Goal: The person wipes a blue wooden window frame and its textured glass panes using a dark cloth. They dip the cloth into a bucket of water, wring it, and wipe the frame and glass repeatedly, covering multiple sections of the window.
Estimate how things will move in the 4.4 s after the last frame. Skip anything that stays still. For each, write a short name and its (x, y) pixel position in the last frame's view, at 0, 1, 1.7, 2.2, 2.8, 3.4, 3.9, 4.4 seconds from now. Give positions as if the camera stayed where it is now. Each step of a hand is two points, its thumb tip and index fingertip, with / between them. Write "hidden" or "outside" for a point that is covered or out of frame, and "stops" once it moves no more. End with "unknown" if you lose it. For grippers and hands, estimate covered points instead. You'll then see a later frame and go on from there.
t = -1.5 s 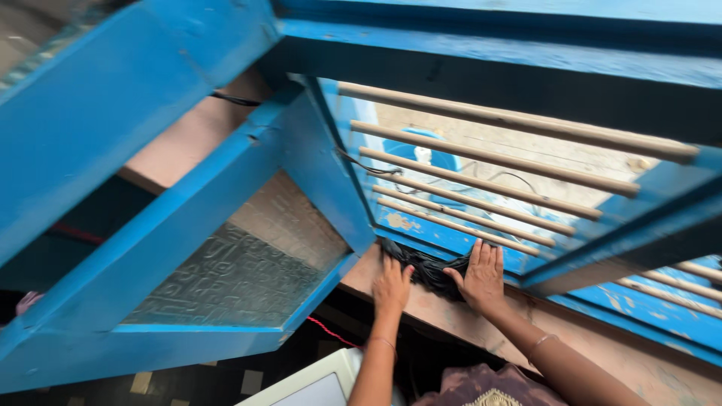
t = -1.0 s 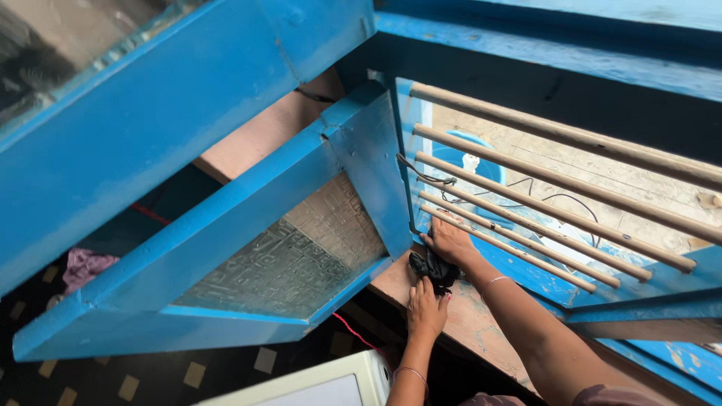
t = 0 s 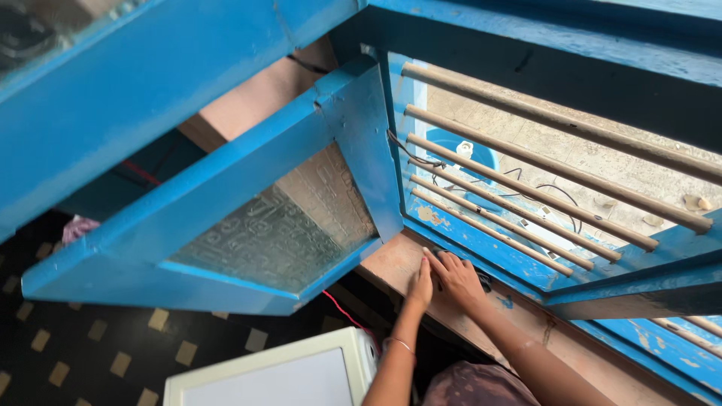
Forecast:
dark cloth: (468, 276) (420, 219) (434, 237) (424, 228) (476, 273) (492, 284) (348, 102) (380, 185)
left hand: (433, 258)/(441, 261) (267, 143)/(235, 130) (280, 155)/(237, 139) stops
right hand: (443, 277)/(432, 250) (413, 219)/(420, 196) (434, 236)/(434, 219) (413, 222)/(410, 202) (477, 267)/(476, 250) (495, 275)/(503, 252) (378, 120)/(384, 83) (384, 187)/(400, 147)

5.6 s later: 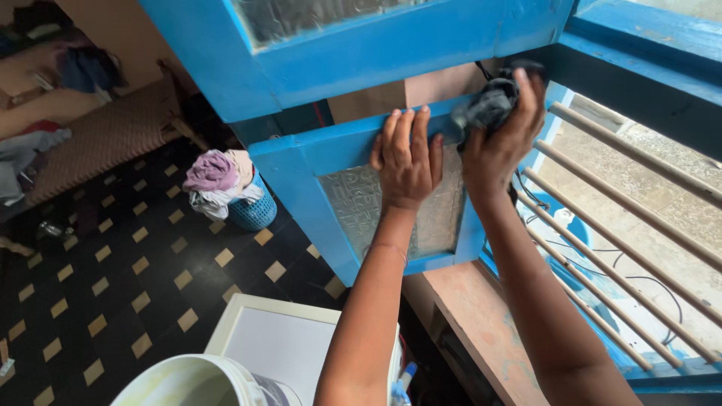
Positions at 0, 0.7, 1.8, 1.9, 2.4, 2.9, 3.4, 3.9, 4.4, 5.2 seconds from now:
dark cloth: (492, 105) (308, 169) (443, 140) (422, 148) (401, 176) (463, 223) (480, 254) (526, 262) (449, 258) (349, 202)
short blue window shutter with glass pane: (393, 209) (387, 211) (376, 223) (372, 223) (381, 219) (388, 213) (396, 203) (396, 203) (396, 203) (388, 199)
left hand: (439, 132)/(424, 104) (237, 149)/(252, 149) (236, 177)/(270, 156) (231, 178)/(267, 154) (243, 165)/(272, 160) (239, 166)/(267, 160) (450, 264)/(425, 237) (522, 331)/(521, 307) (438, 250)/(444, 236) (231, 148)/(265, 136)
right hand: (491, 118)/(530, 77) (325, 163)/(316, 130) (457, 123)/(460, 99) (424, 126)/(432, 105) (403, 142)/(411, 112) (466, 221)/(490, 187) (493, 231)/(500, 230) (573, 219)/(563, 215) (444, 279)/(460, 228) (347, 223)/(334, 216)

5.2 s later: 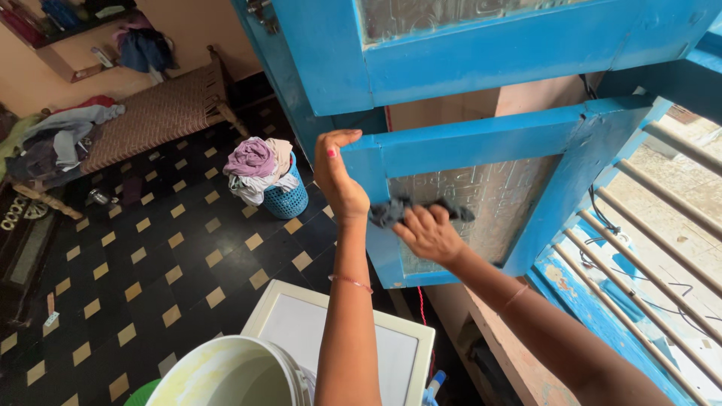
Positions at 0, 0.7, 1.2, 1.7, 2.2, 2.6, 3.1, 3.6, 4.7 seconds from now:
dark cloth: (412, 211) (436, 242) (464, 187) (463, 248) (476, 249) (481, 190) (432, 270) (389, 198) (481, 281)
left hand: (330, 149)/(358, 140) (334, 147)/(358, 137) (337, 147)/(357, 137) (342, 144)/(358, 134) (345, 142)/(356, 132) (362, 158)/(338, 131) (366, 170)/(341, 142) (320, 184)/(341, 147) (372, 171)/(339, 149)
right hand: (407, 232)/(396, 224) (429, 249)/(416, 246) (460, 187)/(462, 184) (458, 254)/(440, 253) (467, 257)/(449, 254) (486, 205)/(479, 204) (431, 279)/(414, 268) (375, 209)/(352, 198) (466, 297)/(447, 284)

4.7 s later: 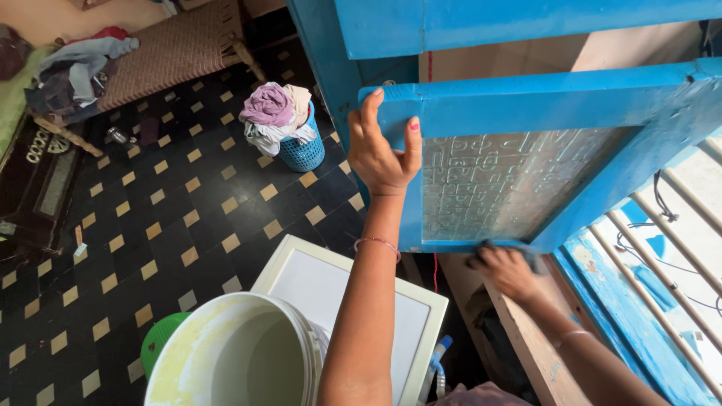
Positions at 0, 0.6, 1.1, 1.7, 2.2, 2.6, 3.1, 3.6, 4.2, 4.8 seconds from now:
dark cloth: (505, 251) (500, 240) (511, 252) (510, 243) (495, 237) (429, 190) (497, 158) (483, 191) (494, 213) (473, 104)
left hand: (412, 117)/(376, 88) (408, 115)/(372, 88) (408, 116)/(373, 87) (408, 116)/(374, 87) (409, 113)/(376, 82) (410, 115)/(378, 83) (405, 114)/(374, 83) (407, 116)/(377, 84) (405, 117)/(376, 85) (395, 120)/(372, 88)
right hand: (487, 266)/(468, 251) (496, 252)/(491, 234) (512, 254)/(507, 237) (510, 234)/(516, 225) (502, 224)/(519, 224) (444, 186)/(460, 175) (479, 159)/(493, 150) (491, 195)/(466, 188) (480, 216)/(455, 214) (441, 120)/(459, 93)

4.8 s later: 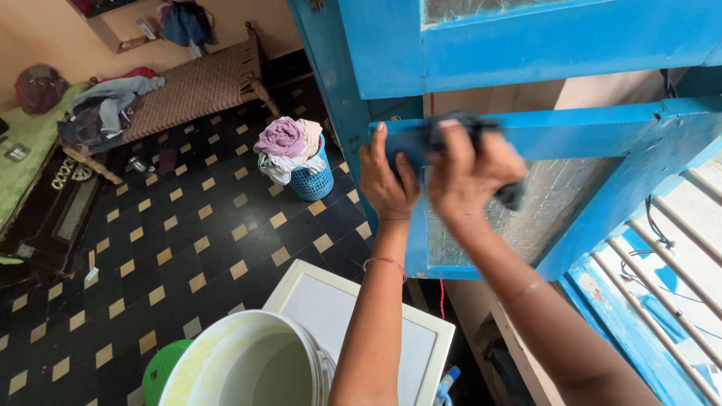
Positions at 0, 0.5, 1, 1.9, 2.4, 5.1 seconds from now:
dark cloth: (468, 138) (661, 112) (549, 242) (556, 243) (563, 230) outside
short blue window shutter with glass pane: (510, 214) (504, 209) (521, 207) (527, 198) (528, 210) (542, 245)
left hand: (400, 152)/(379, 125) (394, 147)/(371, 120) (400, 149)/(374, 124) (396, 155)/(365, 136) (401, 149)/(372, 126) outside
right hand: (441, 152)/(456, 128) (675, 122)/(680, 98) (561, 243)/(550, 239) (549, 243)/(544, 244) (582, 234)/(582, 220) unknown

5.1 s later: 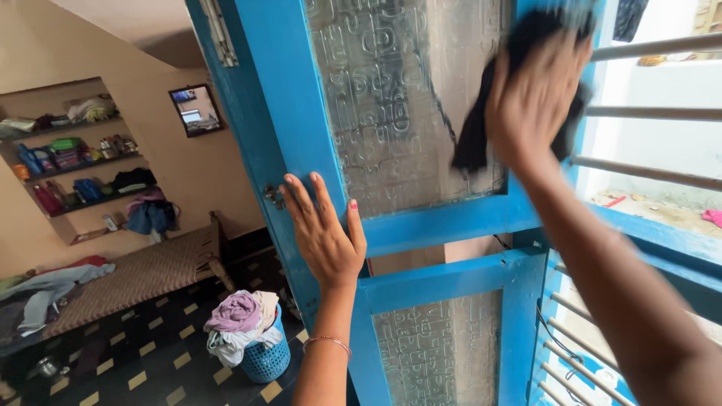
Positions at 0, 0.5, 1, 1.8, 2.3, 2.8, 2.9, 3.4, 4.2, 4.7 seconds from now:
dark cloth: (525, 85) (445, 74) (354, 62) (379, 188) (399, 130) (381, 123) (377, 121) (443, 74) (434, 170) (429, 173)
left hand: (350, 198)/(311, 170) (354, 204)/(296, 186) (353, 214)/(279, 211) (370, 218)/(312, 174) (381, 191)/(317, 134) (383, 194)/(319, 133) (382, 197)/(318, 132) (391, 203)/(340, 137) (389, 199)/(345, 140) (388, 194)/(345, 143)
right hand: (505, 61)/(556, 27) (385, 10)/outside (313, 82)/(272, 59) (390, 175)/(351, 187) (405, 145)/(398, 128) unknown

